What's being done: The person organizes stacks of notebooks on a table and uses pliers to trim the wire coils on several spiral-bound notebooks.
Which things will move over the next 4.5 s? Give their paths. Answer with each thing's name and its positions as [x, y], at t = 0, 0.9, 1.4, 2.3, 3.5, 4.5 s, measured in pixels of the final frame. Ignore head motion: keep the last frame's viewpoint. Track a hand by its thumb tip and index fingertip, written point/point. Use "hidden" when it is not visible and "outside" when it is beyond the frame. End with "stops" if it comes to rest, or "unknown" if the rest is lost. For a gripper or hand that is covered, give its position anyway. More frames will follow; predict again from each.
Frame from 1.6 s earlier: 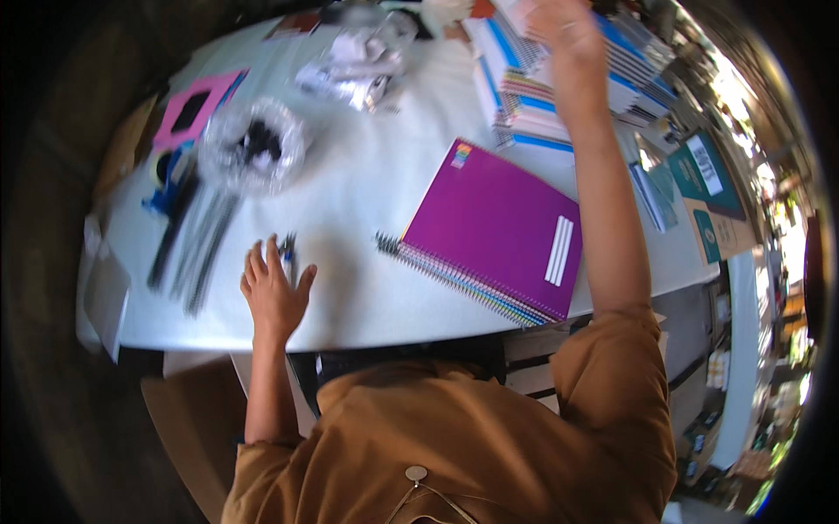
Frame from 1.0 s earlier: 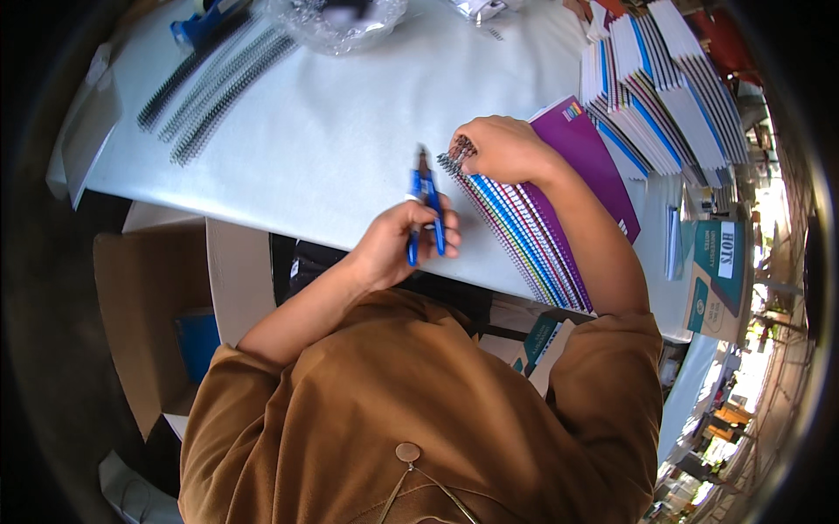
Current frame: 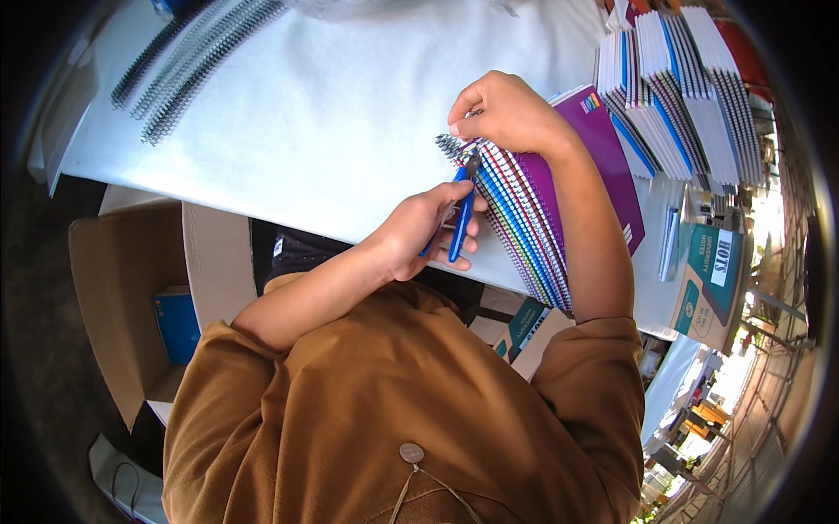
left hand: [462, 179]/[485, 211] [463, 166]/[480, 210] [458, 172]/[480, 216] [454, 156]/[479, 208] [457, 152]/[500, 204] [457, 153]/[503, 212]
right hand: [458, 131]/[459, 123] [455, 132]/[454, 122] [453, 130]/[453, 121] [450, 128]/[448, 113] [453, 89]/[445, 88] [508, 170]/[494, 127]

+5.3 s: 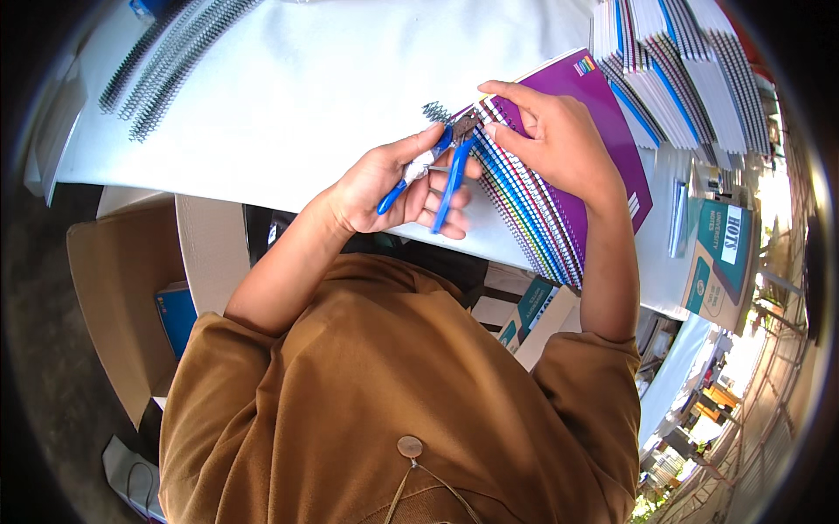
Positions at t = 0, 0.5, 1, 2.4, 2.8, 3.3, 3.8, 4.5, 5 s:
blue-handled cutting pliers: [439, 164] [437, 163] [438, 168] [435, 164] [439, 140] [293, 78] stops
stack of spiral notebooks with purple front cover: [564, 157] [564, 157] [564, 157] [564, 157] [564, 157] [564, 157] [583, 171] [572, 136] [571, 132]
left hand: [433, 121]/[478, 176] [444, 132]/[467, 174] [430, 126]/[472, 175] [429, 121]/[474, 173] [439, 155]/[419, 146] [325, 46]/[375, 37] [529, 215]/[598, 169] [541, 198]/[602, 170] [546, 202]/[607, 203]
right hand: [496, 129]/[491, 91] [493, 130]/[497, 94] [494, 130]/[497, 92] [491, 128]/[498, 91] [487, 133]/[500, 86] [310, 106]/[342, 43] [684, 201]/[672, 185] [644, 155]/[621, 145] [641, 153]/[618, 139]

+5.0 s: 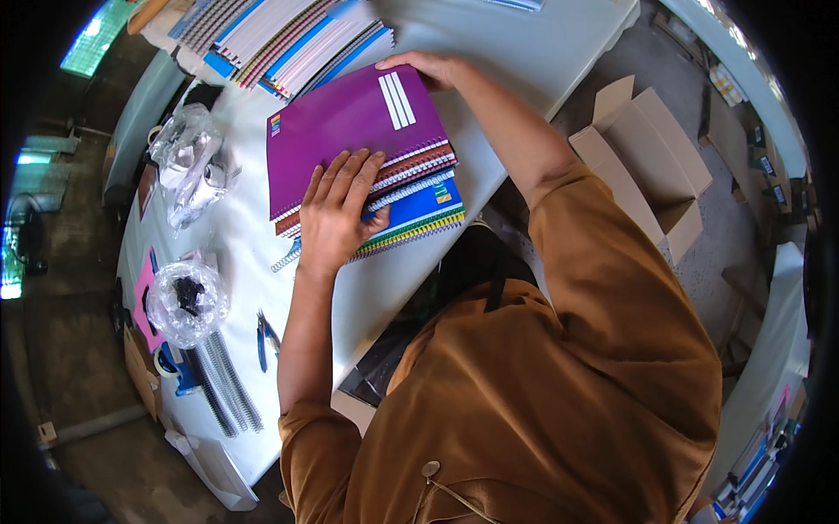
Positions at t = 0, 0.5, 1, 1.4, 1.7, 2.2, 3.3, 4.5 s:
blue-handled cutting pliers: [266, 339] [266, 339] [266, 339] [266, 339] [266, 339] [266, 339] [266, 339] [355, 292]
stack of spiral notebooks with purple front cover: [354, 144] [346, 148] [330, 146] [259, 136] [317, 141] [344, 141] outside outside
left hand: [385, 208]/[381, 156] [402, 216]/[369, 158] [417, 215]/[366, 163] [257, 187]/[201, 188] [258, 184]/[212, 174] [346, 220]/[310, 194] [135, 83]/[130, 108] [341, 284]/[360, 266]
right hand: [376, 67]/[376, 80] [372, 73]/[375, 76] [316, 63]/[334, 70] outside/[285, 17] [384, 85]/[360, 30] [417, 191]/[408, 131] outside [325, 268]/[317, 257]

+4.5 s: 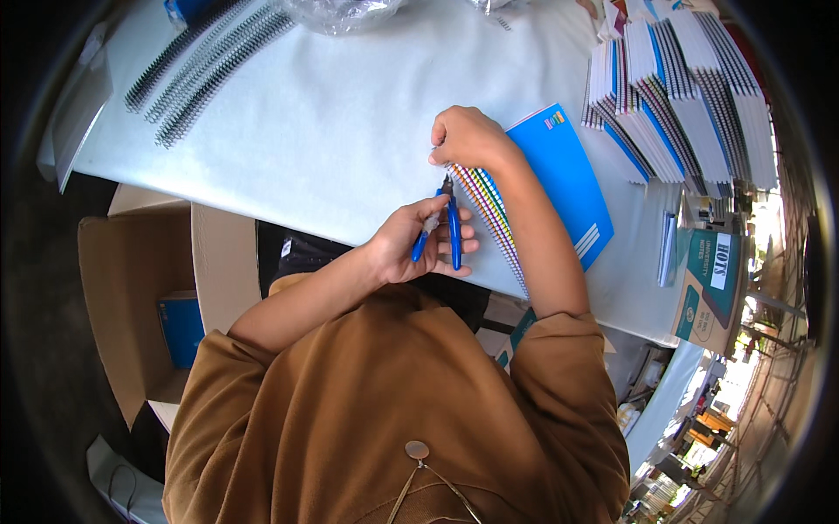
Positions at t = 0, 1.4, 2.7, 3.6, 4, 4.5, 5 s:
blue-handled cutting pliers: [443, 220] [440, 209] [438, 204] [445, 204] [448, 203] [446, 199] [451, 173]
left hand: [439, 195]/[469, 216] [443, 170]/[461, 212] [444, 172]/[454, 213] [447, 172]/[459, 214] [447, 162]/[473, 206] [445, 162]/[463, 207] [461, 185]/[423, 194]
right hand: [437, 161]/[441, 145] [439, 146]/[436, 142] [432, 142]/[429, 135] [431, 139]/[428, 131] [430, 138]/[428, 130] [429, 134]/[428, 127] [536, 60]/[521, 65]

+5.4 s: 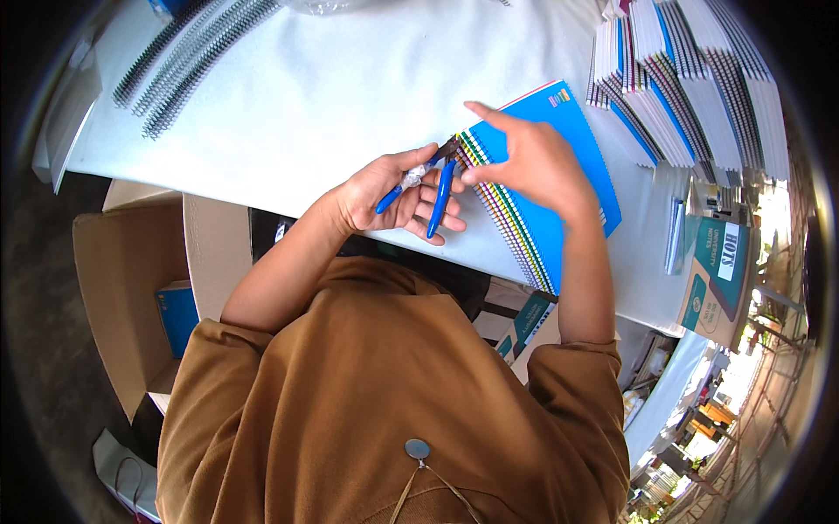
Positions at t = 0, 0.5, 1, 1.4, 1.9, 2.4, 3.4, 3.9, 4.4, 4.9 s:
blue-handled cutting pliers: [429, 181] [435, 186] [431, 190] [424, 186] [420, 179] [421, 185] [415, 177] [414, 176] [416, 187] [431, 156]
left hand: [428, 142]/[461, 190] [444, 141]/[456, 187] [443, 153]/[442, 188] [422, 144]/[457, 192] [420, 137]/[452, 183] [431, 146]/[445, 188] [427, 138]/[440, 188] [417, 139]/[442, 182] [424, 148]/[440, 196] [427, 170]/[406, 166]
right hand: [474, 155]/[477, 104] [477, 159]/[470, 116] [473, 163]/[481, 116] [473, 161]/[479, 115] [471, 161]/[480, 114] [470, 160]/[484, 119] [470, 160]/[485, 120] [468, 159]/[484, 116] stops

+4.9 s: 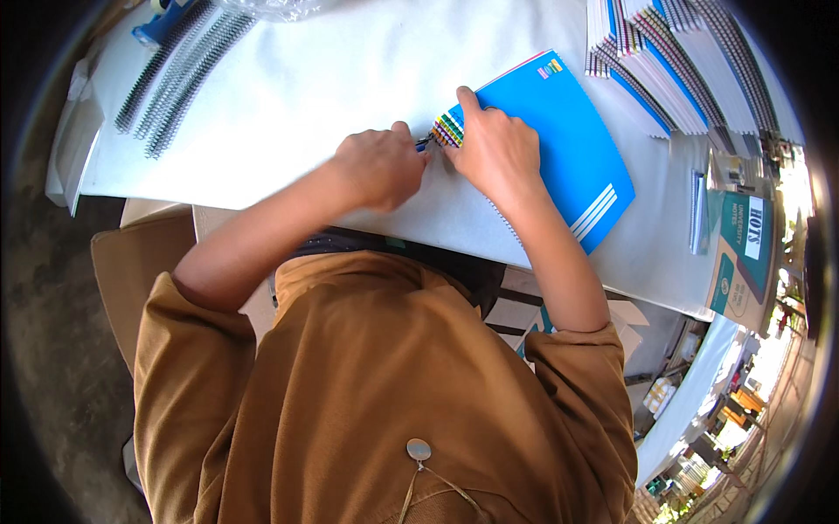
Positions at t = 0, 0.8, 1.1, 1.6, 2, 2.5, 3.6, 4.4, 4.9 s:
blue-handled cutting pliers: [422, 144] [289, 74] stops
stack of spiral notebooks with blue front cover: [548, 155] [548, 155] [548, 155] [512, 182] [611, 165] [580, 179] [500, 270] [650, 109] [605, 159]
left hand: [417, 159]/[397, 157] outside outside [480, 251]/[514, 243] [534, 136]/[496, 47] [508, 159]/[473, 63] [426, 181]/[396, 183] [544, 118]/[547, 47] [487, 136]/[471, 29]
right hand: [452, 148]/[465, 95] [429, 74]/[428, 43] [576, 60]/[580, 52] [569, 106]/[565, 121] [710, 239]/[666, 158] [600, 214]/[624, 176] [565, 246]/[565, 230] [642, 203]/[650, 151] [638, 235]/[666, 168]

